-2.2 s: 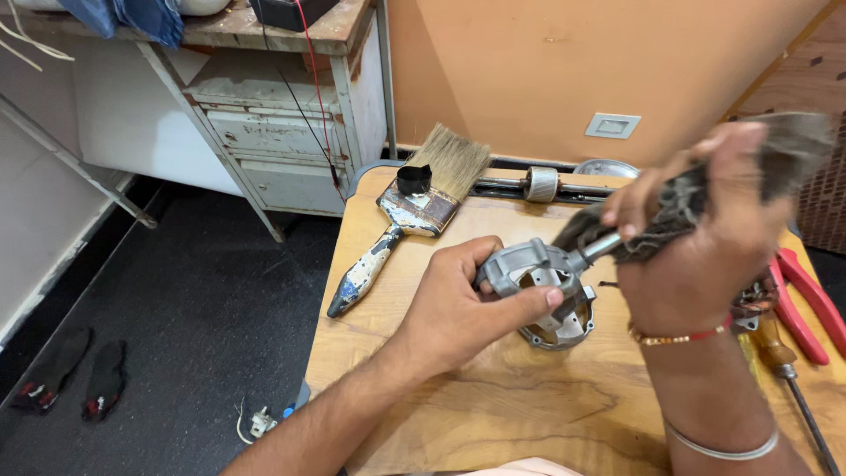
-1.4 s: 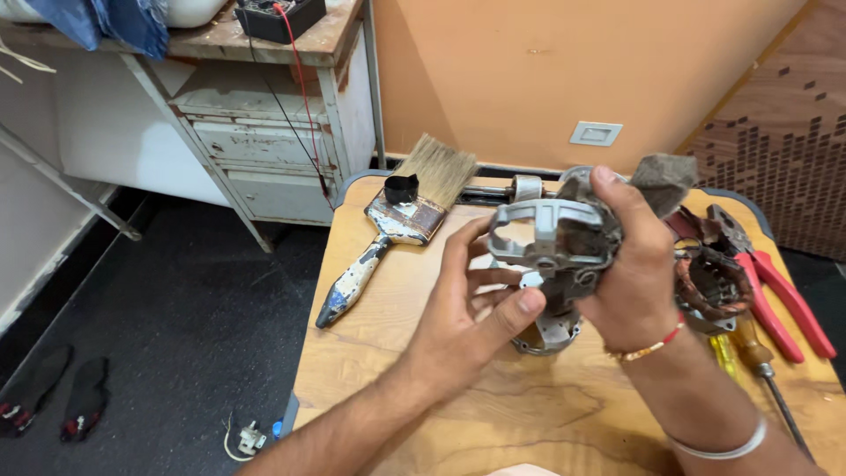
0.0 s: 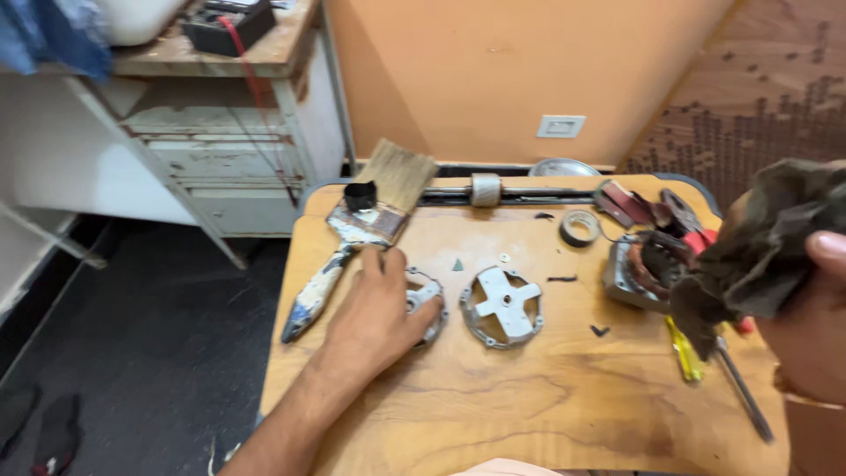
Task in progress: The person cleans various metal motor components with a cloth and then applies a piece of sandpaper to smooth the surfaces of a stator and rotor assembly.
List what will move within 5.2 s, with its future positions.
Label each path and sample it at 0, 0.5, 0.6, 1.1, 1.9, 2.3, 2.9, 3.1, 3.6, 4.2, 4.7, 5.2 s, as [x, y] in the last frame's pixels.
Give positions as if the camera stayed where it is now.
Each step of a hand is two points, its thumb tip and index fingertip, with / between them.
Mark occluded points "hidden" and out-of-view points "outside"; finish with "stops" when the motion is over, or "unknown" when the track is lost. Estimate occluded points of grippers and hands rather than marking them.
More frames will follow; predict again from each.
dirty grey cloth: [760, 245] [780, 260] [752, 238] [760, 254] [673, 268] [600, 236] [665, 288] [702, 270] [659, 285] [557, 283] [623, 260] [550, 264]
stator with copper windings: [648, 271] [648, 271] [648, 271] [627, 266] [663, 320] [684, 363] [618, 287] [634, 262] [584, 283] [536, 287] [561, 311] [582, 334]
left hand: [434, 302]/[397, 268] [513, 321]/[499, 239] [576, 324]/[590, 230] [584, 297]/[600, 237] [669, 379]/[639, 276] [634, 392]/[661, 309] [605, 347]/[591, 223] [555, 318]/[498, 228] [506, 241]/[575, 257] [527, 271]/[544, 257] [550, 310]/[528, 219] [580, 338]/[518, 199]
right hand: [791, 240]/[754, 232] [770, 253]/[783, 221] [747, 246]/[767, 205] [753, 263]/[780, 224] [681, 260]/[643, 237] [608, 199]/[590, 217] [637, 319]/[635, 210] [619, 317]/[643, 228] [550, 344]/[630, 263] [556, 245]/[550, 222] [612, 192]/[573, 213] [545, 280]/[529, 228]

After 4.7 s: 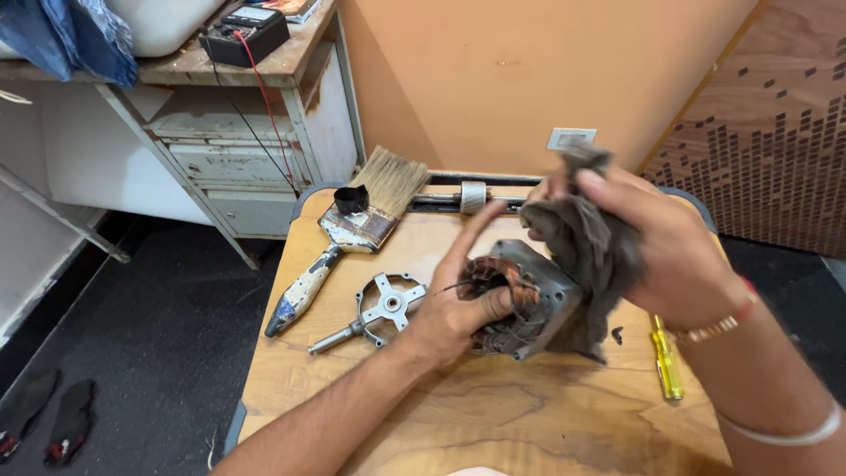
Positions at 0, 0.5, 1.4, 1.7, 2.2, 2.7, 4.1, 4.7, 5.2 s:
dirty grey cloth: [588, 251] [519, 256] [568, 307] [624, 283] [587, 263] [587, 252] [722, 263] [772, 255] [718, 225]
stator with copper windings: [518, 301] [523, 322] [517, 306] [515, 303] [539, 307] [543, 277] [487, 247] [567, 339] [558, 381]
left hand: [515, 301]/[502, 212] [544, 329]/[480, 191] [524, 293]/[472, 175] [524, 306]/[464, 184] [515, 329]/[555, 241] [541, 317]/[516, 226] [491, 247]/[502, 230] [589, 358]/[563, 310] [579, 395]/[549, 353]
right hand: [576, 183]/[541, 205] [508, 271]/[498, 221] [567, 320]/[555, 245] [685, 264]/[648, 217] [539, 275]/[522, 248] [593, 240]/[532, 223] [691, 288]/[703, 244] [717, 249]/[793, 236] [663, 254]/[717, 240]

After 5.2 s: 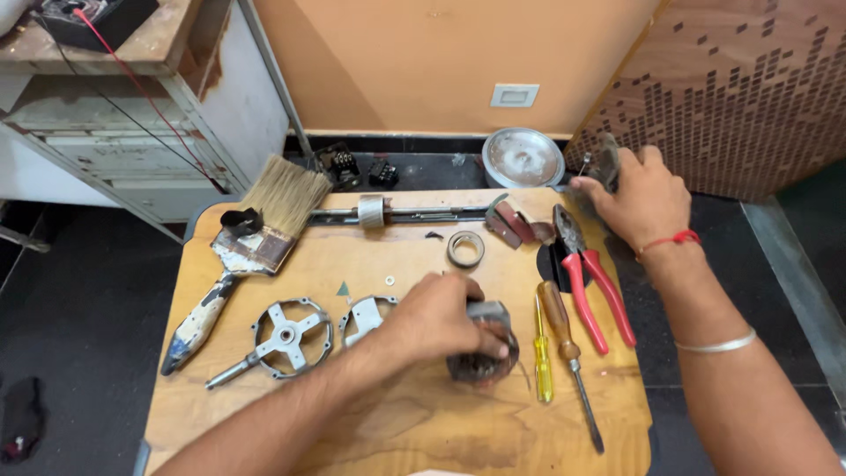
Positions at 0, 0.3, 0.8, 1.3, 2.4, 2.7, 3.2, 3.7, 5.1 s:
dirty grey cloth: [604, 165] [591, 172] [589, 161] [500, 300] [500, 300] [500, 300] [500, 300] hidden [775, 220]
stator with copper windings: [481, 344] [505, 316] [508, 292] [490, 292] [359, 384] outside outside [327, 353] [503, 298]
left hand: [500, 356]/[471, 316] [518, 313]/[482, 297] [518, 285]/[489, 269] [481, 260]/[478, 242] [371, 413]/[331, 400] [233, 463]/[193, 436] outside [334, 331]/[324, 302] [499, 340]/[487, 298]
right hand: [571, 190]/[618, 167] [574, 192]/[606, 142] [586, 195]/[610, 143] [581, 241]/[581, 213] [601, 224]/[598, 224] [519, 278]/[514, 281] [507, 297]/[510, 290] [589, 277]/[594, 276] [713, 178]/[713, 164]

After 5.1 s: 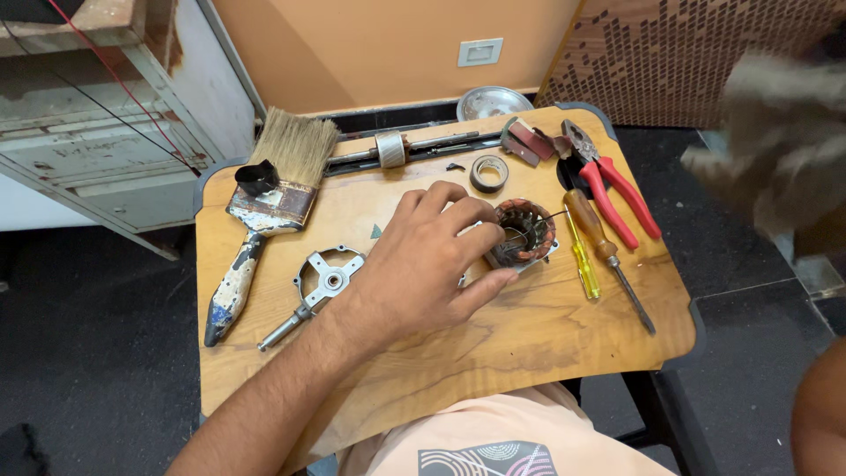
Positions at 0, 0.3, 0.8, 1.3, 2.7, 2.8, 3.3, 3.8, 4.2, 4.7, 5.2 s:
dirty grey cloth: [780, 145] [606, 284] [607, 308] stops
folded red sandpaper with tan backing: [527, 140] [527, 140] [527, 140] [518, 127] [576, 220] [578, 222] [581, 224] [587, 237] [592, 255] [567, 253] [604, 224]
left hand: [507, 280]/[494, 241] [501, 281]/[490, 242] [497, 284]/[493, 208] [503, 282]/[495, 234] [467, 259]/[472, 240] [461, 279]/[483, 263] [493, 282]/[486, 245] [513, 267]/[488, 186] [519, 248]/[484, 214] [503, 235]/[475, 212] [508, 273]/[497, 208]
right hand: [714, 123]/[713, 109] [628, 291]/[611, 274] [535, 147]/[540, 128] [518, 112]/[521, 115] [563, 233]/[549, 201] [568, 230]/[555, 201] [579, 228]/[565, 211] [553, 262]/[560, 216] [532, 285]/[543, 219] [529, 266]/[535, 215] [597, 234]/[605, 193]

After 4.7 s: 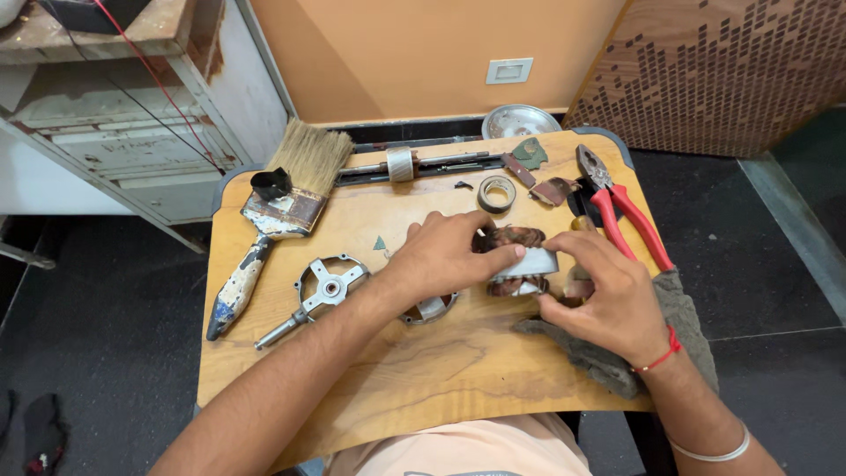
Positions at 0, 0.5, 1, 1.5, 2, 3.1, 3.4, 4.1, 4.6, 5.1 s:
dirty grey cloth: [611, 360] [611, 360] [611, 360] [611, 360] [611, 360] [763, 292] [725, 313] [603, 272] stops
folded red sandpaper with tan backing: [576, 286] [620, 263] [592, 263] [616, 222] [555, 277] stops
left hand: [519, 261]/[493, 235] [521, 299]/[515, 234] [535, 301]/[495, 239] [495, 278]/[469, 264] [457, 294]/[480, 267] [625, 360]/[663, 321] [555, 388]/[573, 354] [508, 294]/[500, 226] [525, 292]/[498, 224] [529, 291]/[501, 225]
right hand: [543, 293]/[552, 243] [615, 267]/[626, 227] [594, 250]/[588, 234] [638, 222]/[623, 212] [590, 335]/[595, 297] [779, 278]/[794, 283] [778, 243]/[792, 236] [515, 307]/[514, 271] [520, 294]/[530, 252] [536, 278]/[545, 241]

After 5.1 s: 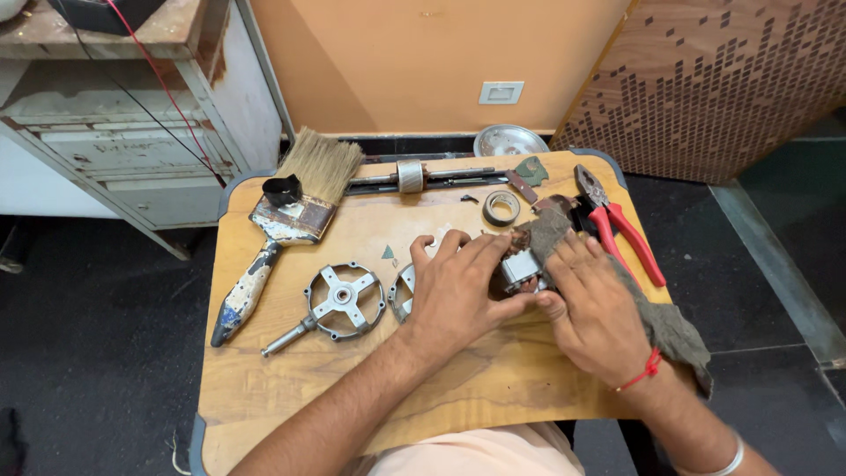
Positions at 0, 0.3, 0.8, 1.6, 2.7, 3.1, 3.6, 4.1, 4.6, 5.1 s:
dirty grey cloth: [621, 288] [606, 294] [627, 343] [588, 369] stops
small green sandpaper piece: [527, 172] [527, 172] [527, 172] [532, 172] [534, 256] [537, 252] [543, 259] [557, 284] [548, 264] [533, 263]
left hand: [534, 303]/[507, 238] [532, 307]/[507, 242] [532, 306]/[508, 240] [534, 311]/[508, 243] [532, 310]/[511, 241] [530, 312]/[514, 242] [527, 310]/[512, 239] [516, 289]/[514, 251] [532, 267]/[541, 274] [524, 300]/[515, 244]
right hand: [541, 290]/[549, 256] [609, 268]/[608, 247] [578, 389]/[571, 373] [539, 180]/[528, 162] [547, 254]/[544, 243] [549, 247]/[547, 238] [553, 248]/[555, 244] [571, 268]/[547, 268] [568, 276]/[553, 250] [546, 268]/[546, 263]

